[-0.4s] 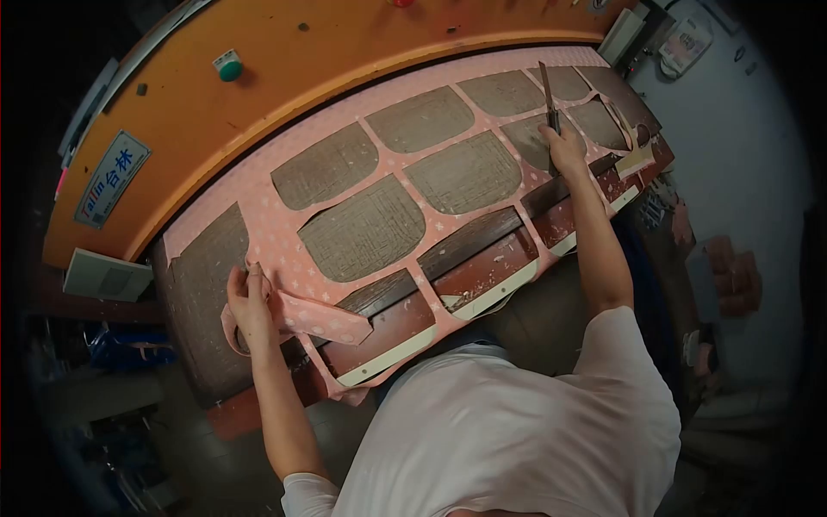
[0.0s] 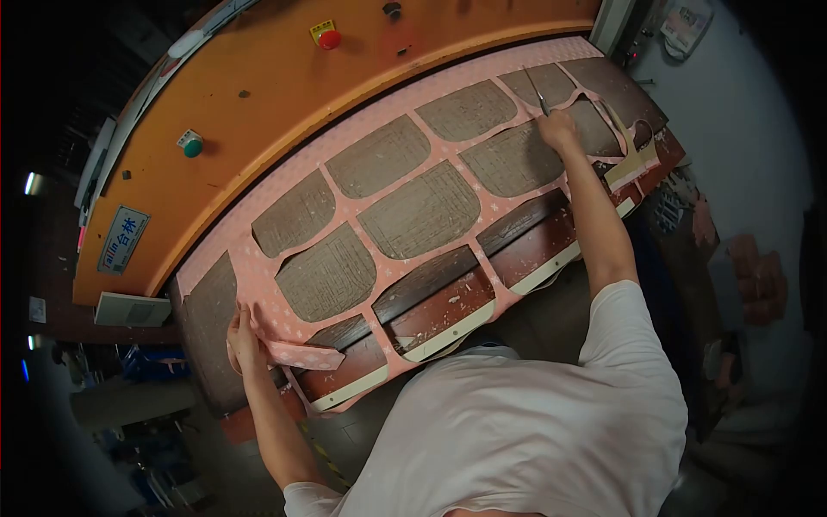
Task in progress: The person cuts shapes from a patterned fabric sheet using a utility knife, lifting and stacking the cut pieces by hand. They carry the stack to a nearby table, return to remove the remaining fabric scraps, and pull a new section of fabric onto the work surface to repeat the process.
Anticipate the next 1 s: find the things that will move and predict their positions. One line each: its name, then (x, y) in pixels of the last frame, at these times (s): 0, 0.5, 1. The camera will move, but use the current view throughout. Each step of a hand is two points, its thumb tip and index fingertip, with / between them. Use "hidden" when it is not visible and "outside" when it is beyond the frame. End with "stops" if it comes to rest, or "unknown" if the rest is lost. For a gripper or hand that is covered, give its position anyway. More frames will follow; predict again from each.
pink patterned fabric sheet: (442, 150) (447, 152) (454, 257)
utility knife: (539, 98) (539, 107) (574, 159)
left hand: (241, 301)/(246, 307) (255, 296)/(256, 315) (274, 371)/(274, 380)
right hand: (540, 115)/(551, 120) (537, 117)/(548, 118) (582, 180)/(588, 173)

